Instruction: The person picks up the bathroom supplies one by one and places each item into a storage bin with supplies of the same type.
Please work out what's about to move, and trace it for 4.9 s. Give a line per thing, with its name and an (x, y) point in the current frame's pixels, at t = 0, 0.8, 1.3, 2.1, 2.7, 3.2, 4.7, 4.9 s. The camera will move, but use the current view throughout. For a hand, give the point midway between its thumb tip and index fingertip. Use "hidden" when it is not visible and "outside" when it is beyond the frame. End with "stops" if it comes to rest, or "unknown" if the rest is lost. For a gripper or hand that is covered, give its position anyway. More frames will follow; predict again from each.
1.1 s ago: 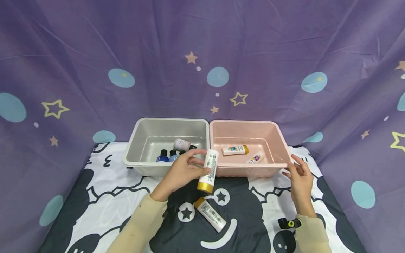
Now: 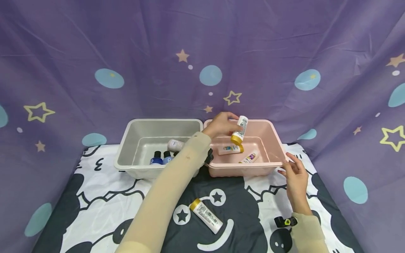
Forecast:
white shampoo bottle with gold cap: (240, 130) (238, 158) stops
left hand: (236, 125) (233, 124) (221, 141) (203, 190) (195, 198) (194, 203) (197, 207) (198, 205)

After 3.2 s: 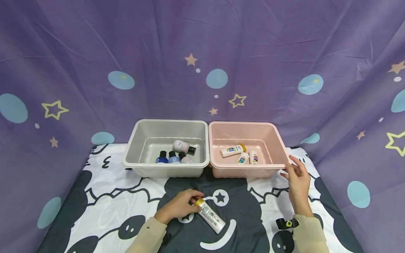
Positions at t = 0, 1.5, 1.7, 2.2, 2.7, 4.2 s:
white shampoo bottle with gold cap: (210, 216) (214, 219) (215, 217) (223, 193) (232, 157) (244, 141)
left hand: (198, 202) (200, 206) (202, 205) (207, 183) (214, 148) (233, 122)

